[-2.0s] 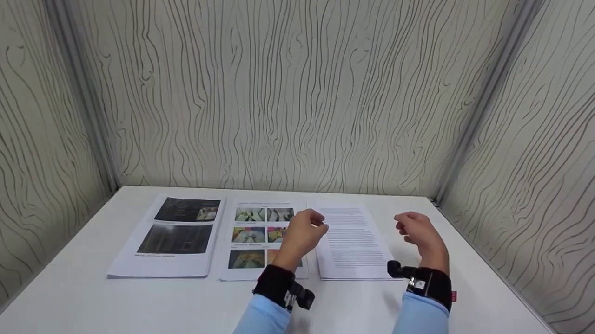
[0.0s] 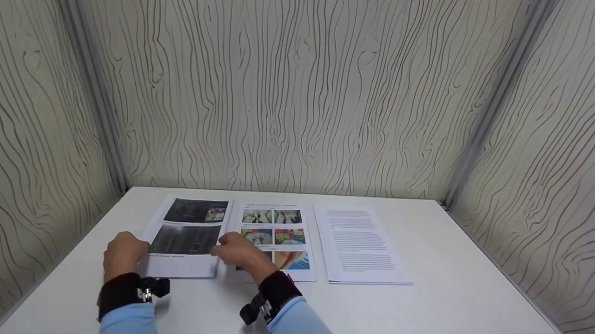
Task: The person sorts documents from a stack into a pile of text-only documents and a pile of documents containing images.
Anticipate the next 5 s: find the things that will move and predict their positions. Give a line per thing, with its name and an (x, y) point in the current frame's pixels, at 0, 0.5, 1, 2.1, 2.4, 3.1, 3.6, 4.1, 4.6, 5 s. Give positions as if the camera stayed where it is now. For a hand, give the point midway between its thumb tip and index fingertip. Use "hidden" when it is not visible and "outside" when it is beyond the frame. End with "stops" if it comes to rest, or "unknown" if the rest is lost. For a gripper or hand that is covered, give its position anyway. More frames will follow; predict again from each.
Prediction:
sheet with two dark photos: (189, 232) (188, 234) (188, 226) (262, 195) (272, 218) (274, 238) stops
left hand: (148, 256) (149, 247) (152, 237) (228, 214) (242, 236) (243, 257) stops
right hand: (223, 254) (221, 253) (227, 246) (302, 217) (314, 237) (315, 253) (320, 254) (320, 250) stops

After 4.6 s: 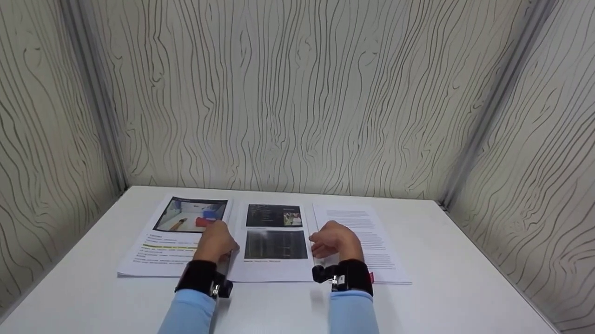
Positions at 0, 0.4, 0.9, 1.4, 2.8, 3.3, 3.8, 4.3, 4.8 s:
sheet with color photo and yellow highlighted text: (182, 233) (182, 233) (182, 233) (182, 233) (188, 234) (191, 229) (201, 209) (232, 187) (272, 192)
left hand: (239, 254) (240, 252) (225, 229) (166, 221) (144, 250) (153, 244) (162, 229) (196, 210) (241, 215)
right hand: (320, 250) (320, 248) (312, 215) (262, 206) (222, 252) (230, 241) (238, 232) (274, 213) (311, 219)

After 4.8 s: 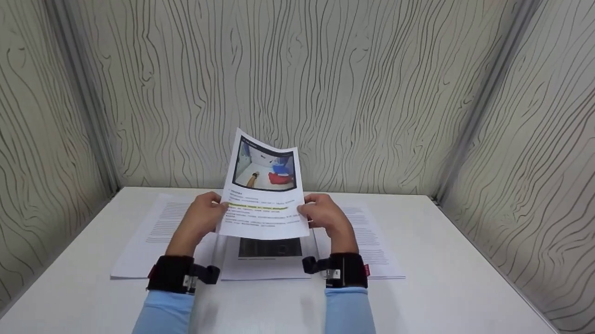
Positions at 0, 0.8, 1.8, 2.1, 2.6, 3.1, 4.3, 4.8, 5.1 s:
sheet with color photo and yellow highlighted text: (264, 189) (267, 222) (266, 236) stops
left hand: (234, 213) (238, 239) (236, 255) (235, 256) (233, 254) (233, 251) (127, 244) (127, 260) (133, 260)
right hand: (305, 216) (310, 239) (308, 253) (308, 254) (314, 248) (312, 245) (214, 249) (211, 258) (212, 258)

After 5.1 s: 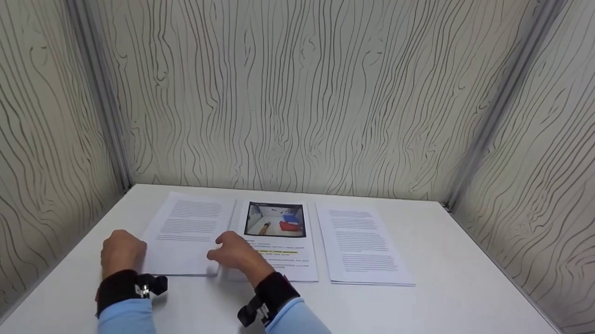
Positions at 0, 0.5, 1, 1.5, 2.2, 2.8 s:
text-only sheet with blank lower part: (188, 230) (189, 230) (191, 228) (188, 220) (198, 199) (266, 185)
left hand: (142, 256) (148, 245) (161, 237) (154, 233) (164, 219) (236, 198)
right hand: (219, 257) (219, 258) (219, 258) (223, 255) (239, 227) (306, 222)

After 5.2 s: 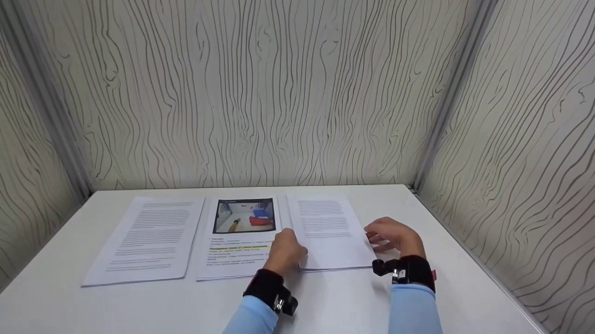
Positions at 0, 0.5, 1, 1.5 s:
left hand: (307, 256) (309, 256) (318, 241) (315, 224)
right hand: (374, 236) (376, 236) (384, 235) (375, 214)

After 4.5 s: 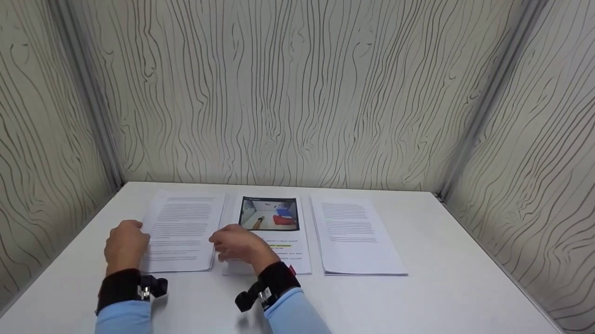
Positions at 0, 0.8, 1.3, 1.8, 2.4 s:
full-page text-only document: (180, 228) (185, 228) (181, 225) (188, 202) (203, 190)
left hand: (148, 238) (163, 228) (145, 240) (158, 226) (186, 216)
right hand: (219, 245) (221, 245) (221, 245) (226, 228) (244, 211)

